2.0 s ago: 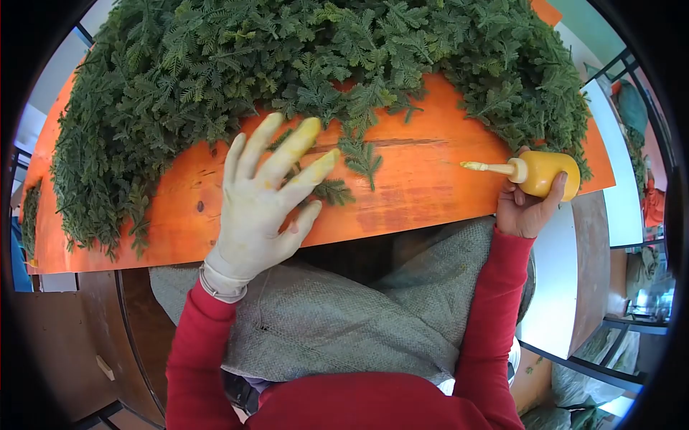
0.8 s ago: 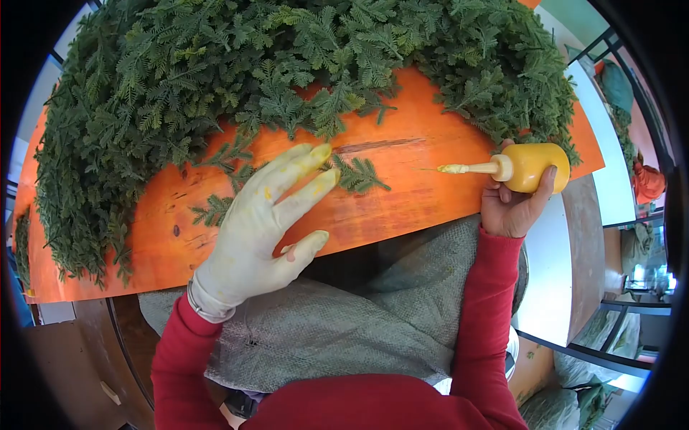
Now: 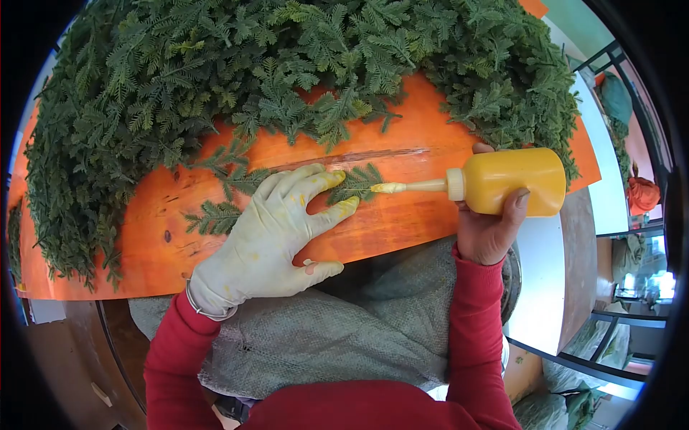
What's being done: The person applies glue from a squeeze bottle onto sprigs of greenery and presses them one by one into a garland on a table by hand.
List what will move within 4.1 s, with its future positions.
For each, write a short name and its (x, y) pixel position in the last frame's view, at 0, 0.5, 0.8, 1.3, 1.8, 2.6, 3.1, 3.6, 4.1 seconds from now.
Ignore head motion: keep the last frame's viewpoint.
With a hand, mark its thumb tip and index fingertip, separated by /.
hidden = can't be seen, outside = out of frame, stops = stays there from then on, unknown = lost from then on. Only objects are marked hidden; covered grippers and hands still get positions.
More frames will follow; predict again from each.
yellow squeeze glue bottle: (510, 183) (502, 175) (510, 176) (510, 173) (513, 173) (525, 172) stops
green fir sprig: (215, 218) (215, 218) (215, 218) (215, 218) (215, 218) (215, 218) (215, 218) (227, 206) (180, 203)
left hand: (326, 266)/(352, 208) (328, 268)/(355, 206) (326, 267)/(354, 207) (325, 266)/(353, 208) (324, 265)/(353, 207) (333, 272)/(356, 220) (264, 297)/(274, 269) (210, 220)/(216, 197) (170, 216)/(174, 193)
right hand: (527, 193)/(506, 147) (512, 180)/(496, 140) (522, 180)/(501, 143) (520, 173)/(506, 141) (521, 170)/(511, 141) (538, 171)/(520, 147) (538, 174)/(516, 152) (534, 171)/(514, 151) (533, 169)/(515, 150)

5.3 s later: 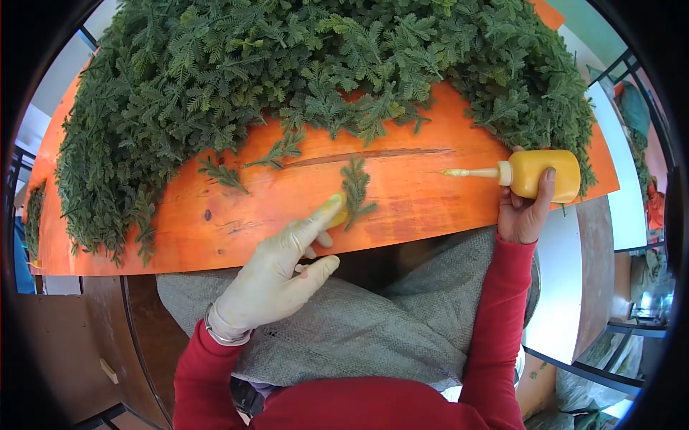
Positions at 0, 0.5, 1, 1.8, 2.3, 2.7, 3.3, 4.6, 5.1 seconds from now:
yellow squeeze glue bottle: (540, 175) (541, 176) (541, 175) (533, 181) (510, 171) (501, 165) (501, 165) (519, 191) (525, 205)
green fir sprig: (355, 192) (358, 198) (365, 195) (369, 199) (369, 199) (369, 199) (371, 199) stops
left hand: (331, 266)/(335, 202) (317, 211)/(353, 188) (337, 253)/(367, 207) (350, 269)/(373, 209) (353, 269)/(375, 212) (352, 268)/(376, 212) (351, 269)/(377, 212) (348, 266)/(373, 195) (346, 263)/(367, 189)
right hand: (551, 170)/(537, 153) (551, 171)/(538, 152) (552, 172)/(539, 150) (549, 179)/(530, 152) (523, 175)/(506, 140) (509, 168)/(492, 133) (507, 170)/(493, 135) (524, 194)/(514, 159) (530, 211)/(525, 172)

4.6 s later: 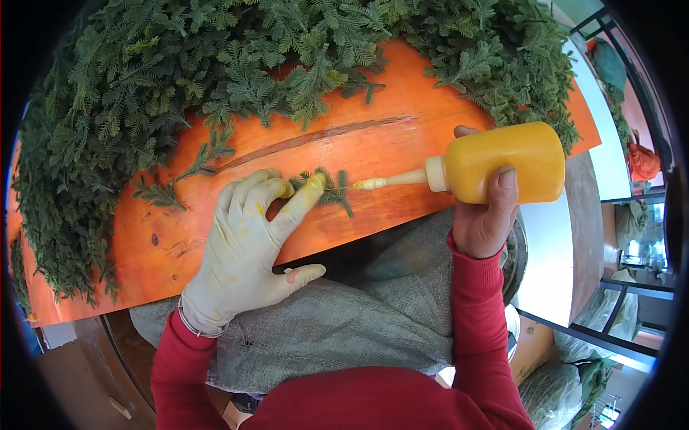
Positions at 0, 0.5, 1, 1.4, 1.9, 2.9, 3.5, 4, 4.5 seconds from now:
yellow squeeze glue bottle: (501, 163) (510, 179) (516, 191) (525, 179) stops
green fir sprig: (324, 188) (325, 190) (326, 190) (347, 262) hidden hidden hidden hidden hidden
green fir sprig: (209, 154) (209, 154) (209, 154) (209, 154) (207, 149) (264, 211) (269, 203) (277, 195) (281, 196)
left hand: (305, 271)/(317, 189) (303, 267)/(309, 183) (305, 264)/(311, 182) (321, 297)/(336, 255) (186, 197)/(180, 162) (222, 263)/(221, 257) (256, 273)/(272, 232) (293, 286)/(291, 218) (282, 280)/(288, 217)
right hand: (509, 170)/(491, 123) (517, 190)/(506, 138) (525, 203)/(517, 153) (541, 185)/(526, 152) (537, 180)/(519, 149) (538, 178)/(522, 148) (541, 178)/(523, 147) (543, 178)/(525, 149) (547, 183)/(526, 146)

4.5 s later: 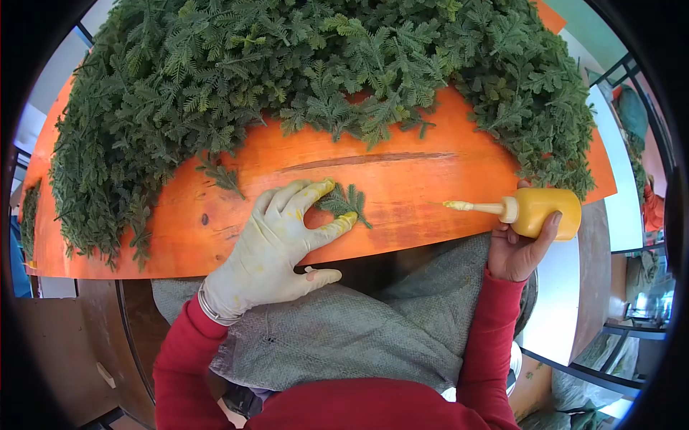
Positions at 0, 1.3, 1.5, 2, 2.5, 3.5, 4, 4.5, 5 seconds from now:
yellow squeeze glue bottle: (543, 213) (490, 178) (486, 178) (483, 177) (493, 184) (506, 198) (499, 193) (511, 202) (529, 192)
green fir sprig: (342, 202) (343, 202) (343, 201) (346, 201) (346, 201) (348, 200) (348, 200) (348, 200) (383, 283)
right hand: (559, 219)/(544, 188) (498, 186)/(481, 143) (491, 184)/(474, 143) (484, 184)/(460, 145) (494, 185)/(475, 154) (504, 206)/(486, 169) (498, 200)/(482, 159) (513, 207)/(492, 173) (538, 194)/(525, 166)

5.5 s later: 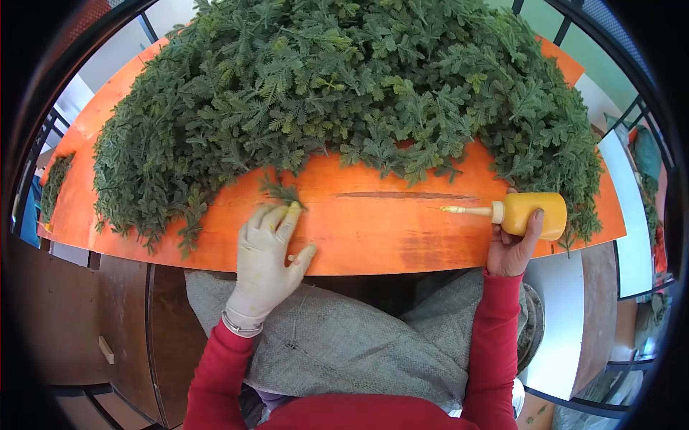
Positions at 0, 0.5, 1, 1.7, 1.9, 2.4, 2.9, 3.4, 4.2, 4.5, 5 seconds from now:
yellow squeeze glue bottle: (531, 215) (525, 208) (527, 209) (515, 210) (500, 210) (482, 209) (485, 209) (487, 209) (497, 209) (494, 207) (514, 207)
green fir sprig: (282, 192) (308, 195) (350, 192) (366, 231) (365, 231) (364, 230) (364, 231) (365, 231) (366, 231) (366, 231) (381, 296)
left hand: (308, 251)/(297, 208) (299, 246)/(298, 206) (328, 200)/(342, 186) (349, 278)/(366, 240) (349, 281)/(367, 240) (350, 281)/(367, 241) (348, 280)/(367, 240) (349, 279)/(367, 240) (347, 279)/(367, 241) (348, 278)/(367, 242) (376, 327)/(393, 310)
right hand: (540, 213)/(526, 196) (536, 206)/(522, 189) (538, 206)/(524, 189) (531, 210)/(512, 184) (512, 212)/(497, 184) (487, 215)/(478, 182) (489, 213)/(480, 182) (485, 212)/(480, 182) (498, 211)/(490, 183) (498, 210)/(488, 181) (522, 206)/(508, 185)

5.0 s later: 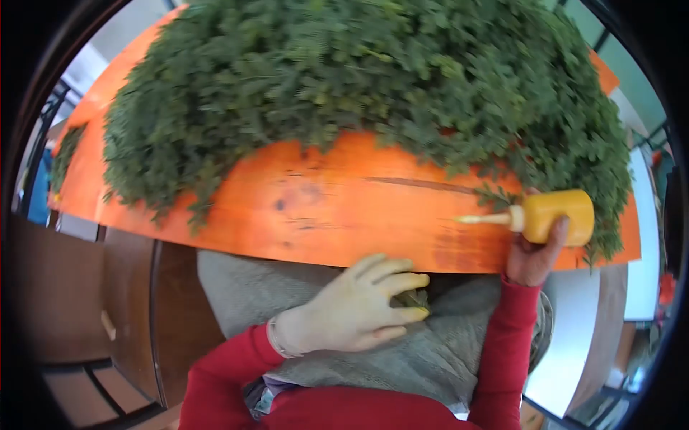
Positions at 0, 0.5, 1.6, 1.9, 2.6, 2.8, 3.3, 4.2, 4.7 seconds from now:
yellow squeeze glue bottle: (553, 217) (554, 216) (556, 213) (556, 214) (541, 193) (533, 193) (525, 197) stops
green fir sprig: (200, 210) (203, 196) (390, 213) (399, 213) (397, 217) stops
left hand: (401, 331)/(422, 315) (205, 222)/(194, 198) (332, 223)/(352, 192) (363, 253)/(388, 217) (366, 279)/(399, 229) (367, 279)/(400, 229) unknown
right hand: (563, 218)/(549, 192) (566, 219)/(550, 192) (571, 214)/(553, 192) (571, 212)/(553, 190) (558, 191)/(534, 165) (548, 191)/(529, 162) (537, 202)/(518, 165) (525, 202)/(511, 165) (525, 200)/(513, 164)

